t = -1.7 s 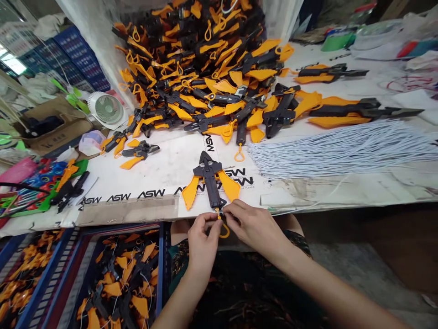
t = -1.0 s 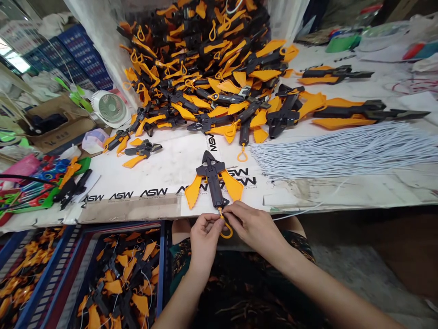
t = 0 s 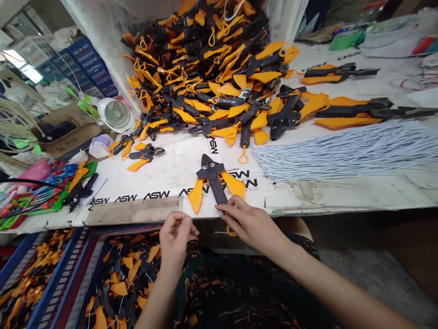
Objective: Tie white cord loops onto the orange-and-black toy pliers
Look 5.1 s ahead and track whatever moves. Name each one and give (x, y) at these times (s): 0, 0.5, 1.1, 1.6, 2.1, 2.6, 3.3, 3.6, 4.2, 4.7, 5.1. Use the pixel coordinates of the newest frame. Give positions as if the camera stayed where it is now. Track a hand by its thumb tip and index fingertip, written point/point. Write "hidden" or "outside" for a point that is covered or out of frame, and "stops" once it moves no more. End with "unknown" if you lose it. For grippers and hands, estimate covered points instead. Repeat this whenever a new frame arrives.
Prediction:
white cord: (211, 232) (191, 225) (191, 216) (190, 216) (191, 217) (191, 217) (189, 215) (194, 210) (179, 231) (188, 222) (195, 222)
left hand: (192, 215)/(192, 222) (190, 222)/(191, 228) (193, 216)/(192, 211) (193, 215)/(192, 211) (193, 215)/(192, 211) (193, 215)/(193, 212) (191, 215)/(192, 208) (193, 210)/(196, 212) (164, 236)/(159, 251) (179, 220)/(187, 228) (190, 226)/(197, 222)
right hand: (225, 215)/(218, 207) (198, 224)/(193, 227) (202, 207)/(205, 209) (200, 206)/(202, 209) (199, 206)/(203, 208) (198, 205)/(201, 207) (195, 211)/(192, 207) (198, 213)/(192, 206) (202, 215)/(194, 209) (191, 225)/(189, 226) (194, 223)/(194, 226)

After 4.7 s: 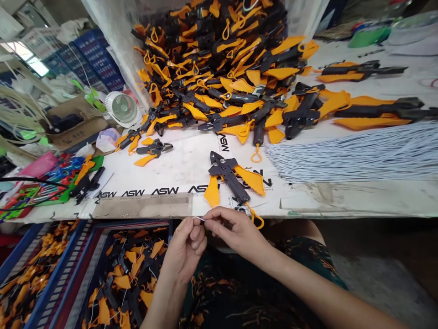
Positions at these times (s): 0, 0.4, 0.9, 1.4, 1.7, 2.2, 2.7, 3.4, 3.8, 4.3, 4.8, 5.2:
orange-and-black toy pliers: (230, 178) (230, 178) (230, 178) (230, 178) (230, 178) (230, 178) (230, 178) (232, 178) (232, 176) (225, 177) (221, 178) (221, 177)
white cord: (201, 219) (208, 219) (211, 219) (217, 225) (218, 221) (219, 222) (215, 224) (217, 230) (220, 222) (264, 208) (249, 195) (237, 222)
left hand: (193, 217)/(200, 225) (202, 224)/(210, 220) (209, 222)/(210, 224) (214, 224)/(213, 229) (214, 222)/(218, 222) (214, 222)/(219, 225) (208, 226)/(213, 228) (207, 229)/(212, 233) (211, 233)/(205, 220) (257, 224)/(257, 200) (251, 202)/(252, 192) (247, 193)/(247, 196)
right hand: (206, 223)/(202, 224) (207, 221)/(207, 223) (211, 218)/(212, 224) (220, 225)/(219, 231) (222, 223)/(222, 228) (222, 222)/(224, 228) (214, 223)/(218, 230) (221, 226)/(224, 236) (267, 202)/(253, 197) (279, 204)/(271, 208) (255, 231)/(242, 231) (262, 233)/(246, 226)

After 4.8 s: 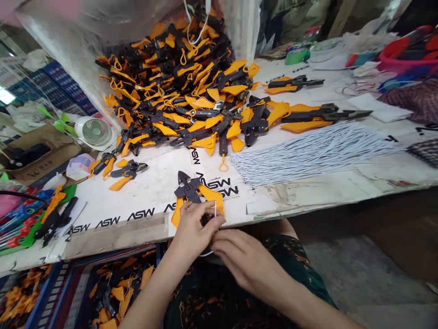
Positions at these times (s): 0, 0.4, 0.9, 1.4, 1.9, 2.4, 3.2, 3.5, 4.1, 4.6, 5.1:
white cord: (215, 210) (208, 239) (212, 230) (216, 228) (237, 199) (228, 207) (212, 232) (210, 227) (201, 230) (207, 225) (207, 230)
left hand: (218, 216)/(219, 207) (216, 207)/(217, 210) (224, 206)/(223, 206) (225, 205)/(225, 200) (220, 203)/(227, 205) (216, 215)/(223, 202) (205, 238)/(213, 229) (210, 239)/(214, 233) (193, 228)/(197, 242) (199, 238)/(205, 233) (202, 229)/(205, 240)
right hand: (220, 248)/(211, 249) (230, 248)/(215, 242) (239, 211)/(231, 203) (232, 206)/(228, 207) (258, 192)/(257, 194) (236, 197)/(238, 201) (203, 219)/(216, 236) (203, 216)/(215, 236) (207, 229)/(206, 233) (204, 236)/(206, 244) (211, 234)/(207, 238)

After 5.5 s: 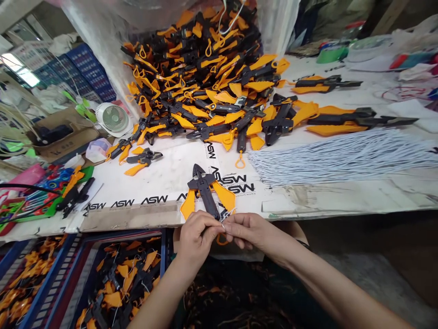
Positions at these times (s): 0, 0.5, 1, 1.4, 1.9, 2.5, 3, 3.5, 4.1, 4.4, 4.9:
orange-and-black toy pliers: (206, 191) (205, 192) (203, 192) (203, 193) (204, 192) (207, 191) (144, 238) hidden hidden hidden hidden
orange-and-black toy pliers: (142, 159) (142, 159) (142, 159) (142, 159) (142, 159) (142, 159) (142, 159) (142, 159) (147, 160) (158, 167) (205, 196)
white cord: (225, 220) (219, 223) (218, 219) (214, 226) (218, 221) (226, 207) (197, 267) hidden hidden hidden hidden
white cord: hidden hidden hidden hidden hidden hidden hidden hidden hidden (304, 176) (302, 201)
left hand: (221, 225)/(221, 228) (213, 228)/(216, 233) (213, 228)/(218, 227) (209, 229)/(212, 231) (215, 233)/(217, 228) (209, 204)/(207, 197) (146, 253)/(137, 239) (106, 251)/(101, 245) (151, 166)/(147, 156) (144, 167)/(146, 162) (193, 183)/(195, 183)
right hand: (221, 225)/(223, 234) (221, 227)/(223, 233) (214, 224)/(219, 233) (213, 229)/(217, 236) (215, 227)/(221, 235) (261, 201)/(256, 197) (284, 187)/(282, 186) (281, 187)/(281, 189) (286, 185)/(290, 186) (288, 182)/(286, 172) (252, 220)/(245, 219)

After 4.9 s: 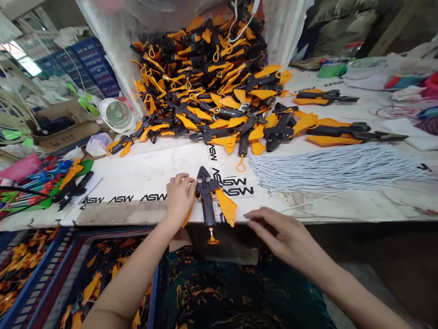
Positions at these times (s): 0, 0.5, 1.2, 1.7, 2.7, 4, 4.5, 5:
white cord: (301, 205) (278, 215) (280, 214) (276, 216) (245, 221) (184, 224) (172, 226) (174, 224)
left hand: (195, 182)/(196, 183) (216, 236)/(211, 234) (218, 232)/(214, 230) (212, 229)/(214, 231) (175, 232)/(180, 241) (187, 225)/(186, 222) (163, 231)/(162, 237) (171, 226)/(174, 227)
right hand: (252, 221)/(245, 220) (225, 232)/(220, 235) (220, 228)/(218, 232) (222, 228)/(216, 230) (185, 232)/(181, 237) (190, 218)/(191, 222) (188, 225)/(184, 221) (178, 226)/(175, 229)

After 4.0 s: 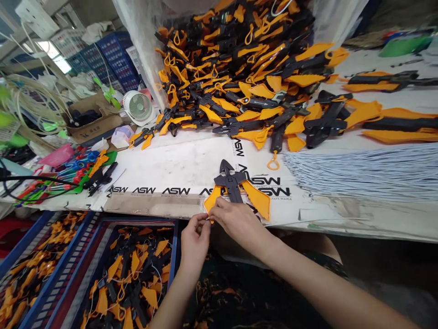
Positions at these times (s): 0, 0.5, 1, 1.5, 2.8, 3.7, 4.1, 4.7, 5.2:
white cord: (208, 219) (197, 220) (201, 219) (200, 217) (217, 224) (216, 221) (216, 223) (213, 228) (217, 221)
left hand: (212, 221)/(210, 217) (189, 225)/(187, 231) (200, 221)/(201, 222) (197, 219)/(202, 221) (217, 221)/(213, 232) (212, 222)/(216, 226) (211, 223)/(214, 228) (210, 228)/(212, 231) (212, 228)/(218, 225)
right hand: (216, 214)/(216, 218) (214, 221)/(209, 216) (206, 221)/(203, 224) (203, 220)/(205, 223) (223, 225)/(216, 229) (218, 220)/(220, 228) (218, 224)/(219, 231) (216, 227)/(221, 237) (219, 224)/(221, 232)

